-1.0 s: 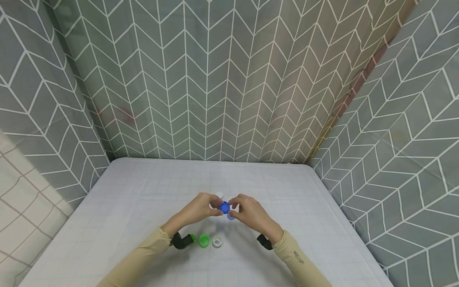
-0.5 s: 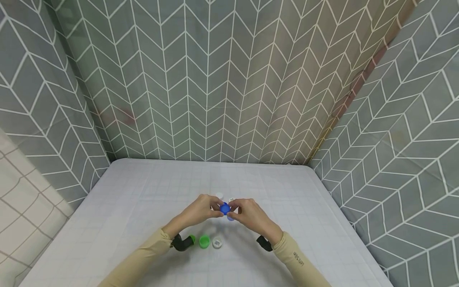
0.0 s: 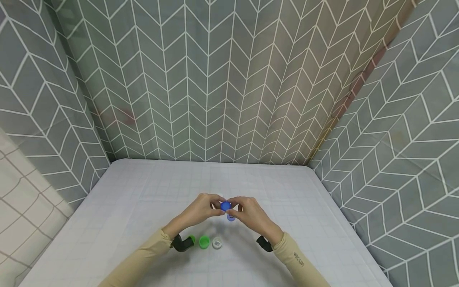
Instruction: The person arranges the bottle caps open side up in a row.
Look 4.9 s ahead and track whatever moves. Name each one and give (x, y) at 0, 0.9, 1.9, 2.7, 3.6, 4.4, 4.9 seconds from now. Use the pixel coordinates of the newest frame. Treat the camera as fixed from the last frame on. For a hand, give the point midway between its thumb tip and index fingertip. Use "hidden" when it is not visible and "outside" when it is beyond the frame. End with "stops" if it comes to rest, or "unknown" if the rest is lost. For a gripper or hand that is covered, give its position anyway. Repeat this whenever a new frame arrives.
bright blue bottle cap: (226, 206) (227, 205) (227, 205) (227, 206) (229, 218) (231, 236) (230, 240)
left hand: (224, 210) (225, 209) (224, 211) (226, 209) (226, 223) (229, 242) (229, 245)
right hand: (224, 210) (227, 207) (225, 207) (226, 209) (229, 223) (233, 241) (232, 245)

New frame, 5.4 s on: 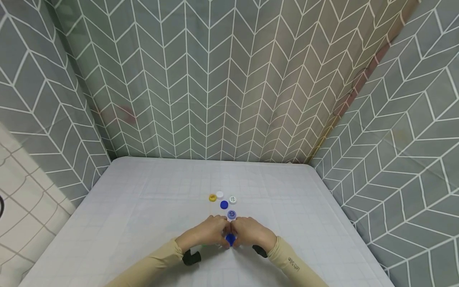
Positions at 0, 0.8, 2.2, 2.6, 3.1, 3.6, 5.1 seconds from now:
left hand: (229, 245) (229, 229) (228, 217) (229, 218) (227, 217) (228, 218) (226, 215)
right hand: (232, 245) (231, 226) (234, 212) (232, 215) (231, 218) (230, 218) (230, 214)

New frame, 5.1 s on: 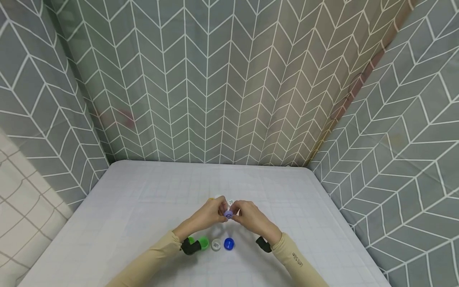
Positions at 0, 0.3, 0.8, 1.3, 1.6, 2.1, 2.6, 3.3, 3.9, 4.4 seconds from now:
translucent lavender bottle cap: (229, 214) (229, 212) (231, 210) (229, 209) (230, 209) (232, 210) (234, 213) (240, 235) (240, 242) (239, 242)
left hand: (225, 218) (226, 215) (228, 213) (229, 211) (229, 212) (230, 213) (233, 218) (239, 242) (241, 249) (240, 249)
right hand: (229, 217) (230, 215) (231, 214) (229, 210) (229, 211) (231, 211) (235, 216) (242, 240) (243, 248) (243, 247)

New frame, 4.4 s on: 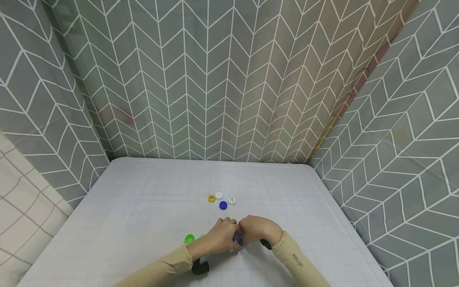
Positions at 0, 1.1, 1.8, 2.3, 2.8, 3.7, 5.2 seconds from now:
dark blue bottle cap: (223, 206) (223, 206) (223, 206) (223, 206) (223, 207) (223, 207) (234, 210)
left hand: (241, 247) (222, 207) (220, 206) (220, 208) (219, 211) (220, 211) (231, 215)
right hand: (243, 245) (228, 207) (224, 206) (223, 211) (222, 210) (222, 211) (234, 214)

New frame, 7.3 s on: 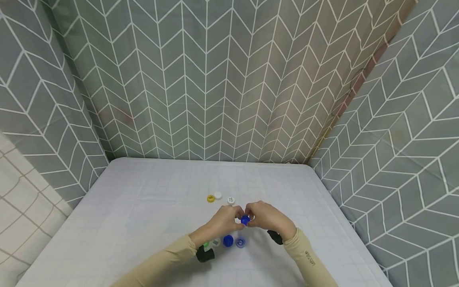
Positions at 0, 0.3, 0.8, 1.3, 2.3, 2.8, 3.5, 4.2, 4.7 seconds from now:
dark blue bottle cap: (245, 220) (248, 227) (251, 235) (251, 240) stops
left hand: (243, 225) (246, 231) (249, 241) (249, 246) (244, 235) (233, 219) (228, 209) stops
right hand: (246, 224) (250, 230) (252, 239) (254, 245) (243, 230) (232, 216) (232, 206) stops

